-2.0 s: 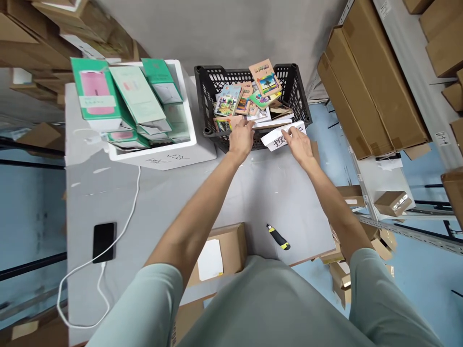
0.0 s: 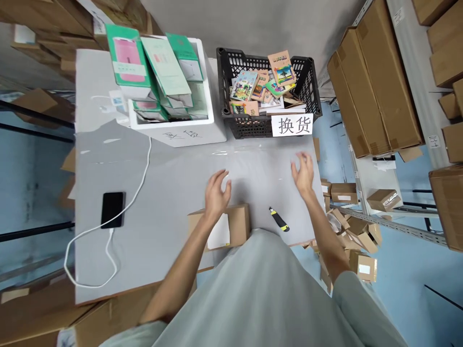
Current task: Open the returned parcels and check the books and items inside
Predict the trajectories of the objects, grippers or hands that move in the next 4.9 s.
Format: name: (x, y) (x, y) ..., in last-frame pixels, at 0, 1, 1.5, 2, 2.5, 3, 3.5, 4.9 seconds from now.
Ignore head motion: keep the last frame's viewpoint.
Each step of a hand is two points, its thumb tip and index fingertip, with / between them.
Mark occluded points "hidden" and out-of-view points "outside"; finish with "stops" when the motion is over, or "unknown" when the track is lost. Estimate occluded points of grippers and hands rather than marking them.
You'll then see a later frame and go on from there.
small brown cardboard parcel: (223, 227) (215, 244) (214, 240) (208, 248) (213, 245) (210, 246) (204, 251) (216, 254)
left hand: (229, 182)/(230, 173) (189, 259)/(185, 244) (192, 256)/(190, 241) (182, 268)/(180, 248) (191, 263)/(189, 245) (187, 275)/(189, 255) (178, 263)/(179, 248) (180, 276)/(187, 258)
right hand: (294, 162)/(293, 153) (237, 244)/(244, 232) (233, 242)/(242, 229) (230, 259)/(240, 238) (233, 245)/(240, 234) (227, 270)/(238, 245) (226, 251)/(233, 241) (246, 246)/(249, 236)

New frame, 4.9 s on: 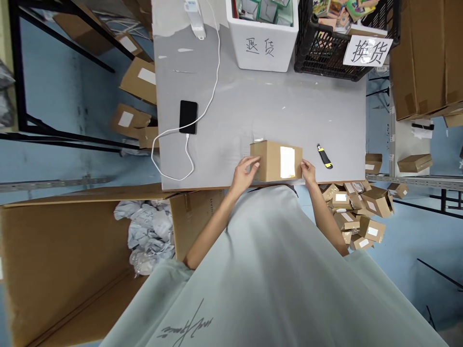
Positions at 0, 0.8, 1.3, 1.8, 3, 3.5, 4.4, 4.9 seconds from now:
small brown cardboard parcel: (276, 161) (278, 158) (276, 152) (291, 152) (279, 149) (277, 152) (277, 156) (277, 158)
yellow and black utility knife: (325, 156) (325, 156) (325, 156) (325, 156) (325, 156) (325, 156) (296, 151) (269, 159)
left hand: (257, 163)/(256, 157) (271, 166)/(264, 150) (251, 155)/(251, 155) (270, 164)/(268, 156) (266, 156)/(251, 134) (262, 166)/(254, 152) (262, 165)/(258, 148) (263, 167)/(258, 150)
right hand: (300, 161)/(297, 160) (289, 168)/(290, 157) (291, 159)/(286, 151) (317, 158)/(308, 156) (295, 161)/(301, 158) (310, 162)/(309, 158) (295, 157)/(294, 154) (271, 163)/(272, 160)

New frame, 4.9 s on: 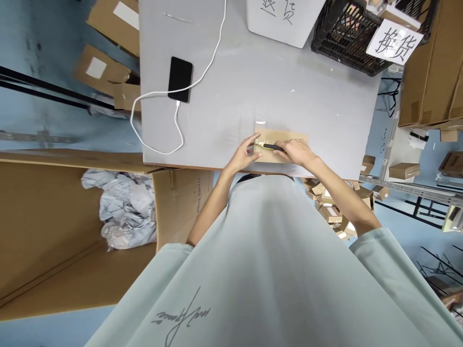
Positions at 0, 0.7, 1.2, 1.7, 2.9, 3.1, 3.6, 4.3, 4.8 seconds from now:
yellow and black utility knife: (271, 147) (270, 146) (266, 143) (294, 146) (321, 157) (321, 158) (319, 155) (321, 157) (324, 165)
left hand: (264, 154)/(260, 135) (263, 154)/(260, 134) (263, 153)/(259, 134) (267, 153)/(259, 135) (293, 148)/(296, 136) stops
right hand: (273, 152)/(273, 148) (273, 149)/(274, 146) (273, 145)/(270, 147) (292, 152)/(291, 149) (318, 160)/(314, 159) (316, 159)/(313, 161) (315, 155)/(310, 161) (315, 153)/(314, 162) (320, 163)/(316, 170)

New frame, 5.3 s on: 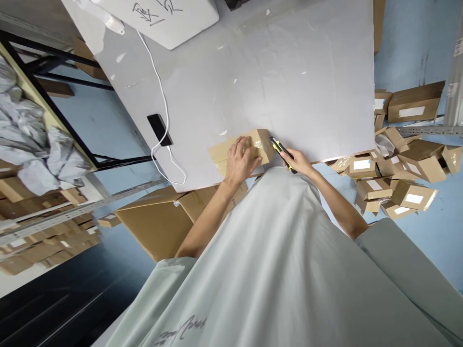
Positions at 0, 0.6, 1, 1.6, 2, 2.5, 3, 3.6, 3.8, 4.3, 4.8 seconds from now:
small brown cardboard parcel: (241, 153) (239, 150) (241, 149) (238, 147) (239, 151) (241, 150) (232, 155) (234, 152) (234, 154) (231, 154) (240, 147)
yellow and black utility knife: (283, 153) (280, 154) (283, 153) (279, 155) (278, 152) (280, 159) (292, 155) (263, 137) (225, 117) (269, 127) (281, 144)
left hand: (260, 157)/(256, 150) (263, 163)/(256, 148) (254, 150)/(245, 133) (254, 149)/(254, 143) (265, 162)/(258, 148) (268, 161)/(259, 146) (241, 150)/(246, 149) (217, 158)/(218, 155) unknown
right hand: (278, 152)/(281, 158) (275, 155)/(280, 161) (278, 152)/(281, 158) (273, 155)/(278, 161) (276, 155)/(283, 162) (277, 164)/(284, 167) (282, 163)/(290, 160) (251, 143)/(259, 141) (222, 129)/(229, 128) (258, 135)/(268, 135) (274, 151)/(282, 152)

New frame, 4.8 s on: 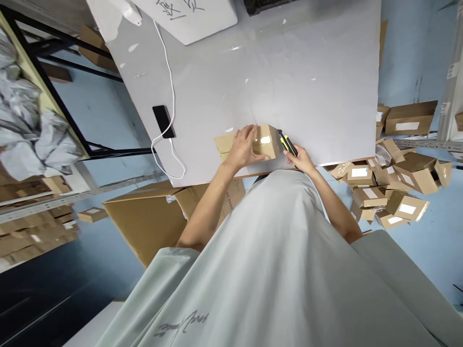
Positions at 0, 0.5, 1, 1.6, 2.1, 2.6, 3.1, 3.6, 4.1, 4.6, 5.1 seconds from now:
yellow and black utility knife: (288, 144) (287, 144) (284, 143) (284, 145) (289, 150) (285, 151) (291, 159) (288, 156) (286, 161) (308, 131) (316, 134)
left hand: (268, 157)/(259, 126) (257, 141)/(255, 127) (259, 142)/(255, 129) (262, 142)/(256, 129) (261, 142)/(256, 128) (260, 141)/(255, 129) (256, 144)/(255, 138) (268, 162)/(264, 147) (264, 164)/(263, 154) (235, 166)/(236, 161) (231, 167)/(238, 170)
right hand: (281, 150)/(288, 153) (282, 147)/(284, 151) (279, 143)/(280, 149) (278, 145)/(280, 152) (284, 150)/(285, 157) (277, 153)/(281, 160) (286, 159)/(287, 162) (285, 159)/(285, 160) (284, 165)/(286, 167) (311, 140)/(311, 132) (261, 136)/(261, 128)

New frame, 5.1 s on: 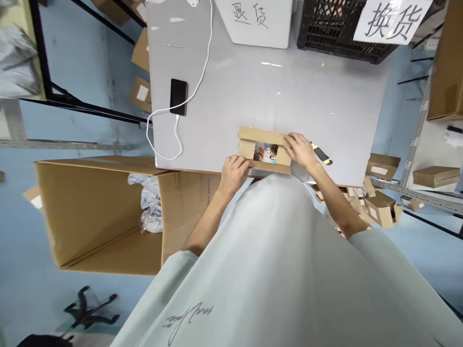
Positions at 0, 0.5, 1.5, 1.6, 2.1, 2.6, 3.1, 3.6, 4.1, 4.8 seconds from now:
small brown cardboard parcel: (265, 151) (275, 142) (270, 146) (271, 145) (276, 144) (271, 144) (272, 143) (272, 146) stops
left hand: (248, 164)/(252, 168) (251, 158)/(255, 158) (240, 130)/(240, 128) (239, 133)/(239, 132) (260, 135)/(265, 125) (260, 136)/(258, 131) (270, 134)/(271, 133) (271, 141)/(270, 142) (278, 138)/(275, 134) (272, 138)/(276, 134)
right hand: (285, 144)/(284, 138) (307, 130)/(315, 129) (304, 163)/(311, 153) (306, 156)/(312, 148) (308, 150)/(312, 141) (306, 148)/(308, 140) (305, 147)/(308, 139) (305, 150)/(308, 141) stops

